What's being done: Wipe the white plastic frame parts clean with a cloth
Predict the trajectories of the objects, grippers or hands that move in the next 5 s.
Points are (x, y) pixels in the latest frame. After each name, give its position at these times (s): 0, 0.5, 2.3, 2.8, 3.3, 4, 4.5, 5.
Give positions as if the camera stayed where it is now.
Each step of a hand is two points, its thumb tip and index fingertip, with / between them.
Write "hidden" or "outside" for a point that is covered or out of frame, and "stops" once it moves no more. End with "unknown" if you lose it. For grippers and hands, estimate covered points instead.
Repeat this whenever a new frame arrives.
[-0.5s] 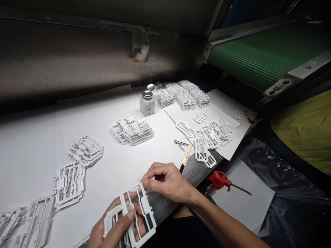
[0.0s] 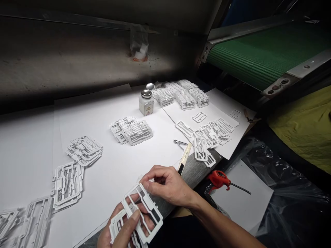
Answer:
small white cloth: (141, 179) (148, 167) (267, 179) (253, 166) (221, 149) (195, 161) (165, 182) (169, 173)
stack of white plastic frames: hidden (107, 216) hidden hidden (199, 149) hidden hidden (138, 213)
single white plastic frame: (200, 149) (200, 149) (200, 149) (200, 149) (200, 149) hidden hidden (158, 198)
right hand: (144, 186)/(140, 185) (153, 174)/(148, 170) (274, 189)/(268, 182) (260, 177)/(254, 168) (227, 150)/(221, 146) (199, 166)/(194, 160) (169, 189)/(163, 179) (174, 180)/(173, 168)

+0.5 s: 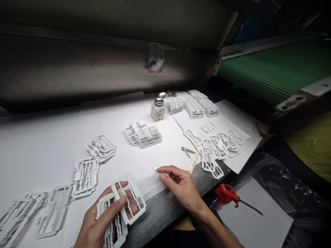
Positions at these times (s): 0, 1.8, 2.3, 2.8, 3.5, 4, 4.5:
small white cloth: (157, 169) (280, 199) (265, 183) (230, 160) (202, 170) (172, 186) (176, 178)
stack of white plastic frames: (118, 210) hidden hidden (207, 158) hidden hidden (145, 212)
single white plastic frame: (208, 159) (208, 159) (208, 159) (208, 159) hidden hidden (163, 202)
right hand: (161, 177)/(156, 172) (290, 211)/(282, 202) (273, 195)/(266, 186) (236, 162)/(230, 157) (206, 175)/(202, 169) (175, 193)/(171, 183) (180, 185)/(180, 174)

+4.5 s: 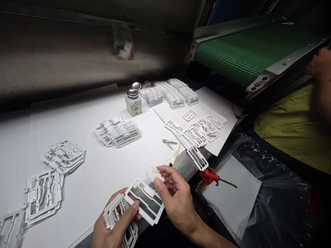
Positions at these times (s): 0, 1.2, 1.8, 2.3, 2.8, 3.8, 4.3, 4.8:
small white cloth: (154, 174) (153, 173) (148, 171) (144, 177) (151, 173) (145, 184) (138, 198) (132, 209)
stack of white plastic frames: (121, 219) (116, 221) (131, 215) (131, 213) (129, 213) (129, 211) (127, 210) (125, 210)
left hand: (135, 199)/(129, 191) (135, 198)/(126, 187) (130, 183)/(132, 179) (119, 194)/(128, 182) (120, 194)/(133, 182) (117, 193)/(133, 182) (116, 192)/(129, 180) (114, 194)/(126, 179)
right hand: (159, 181)/(159, 169) (157, 178)/(156, 171) (153, 178)/(154, 167) (150, 184)/(150, 169) (155, 179)/(155, 170) (151, 190)/(144, 181) (146, 208)/(137, 198) (142, 218)/(130, 212)

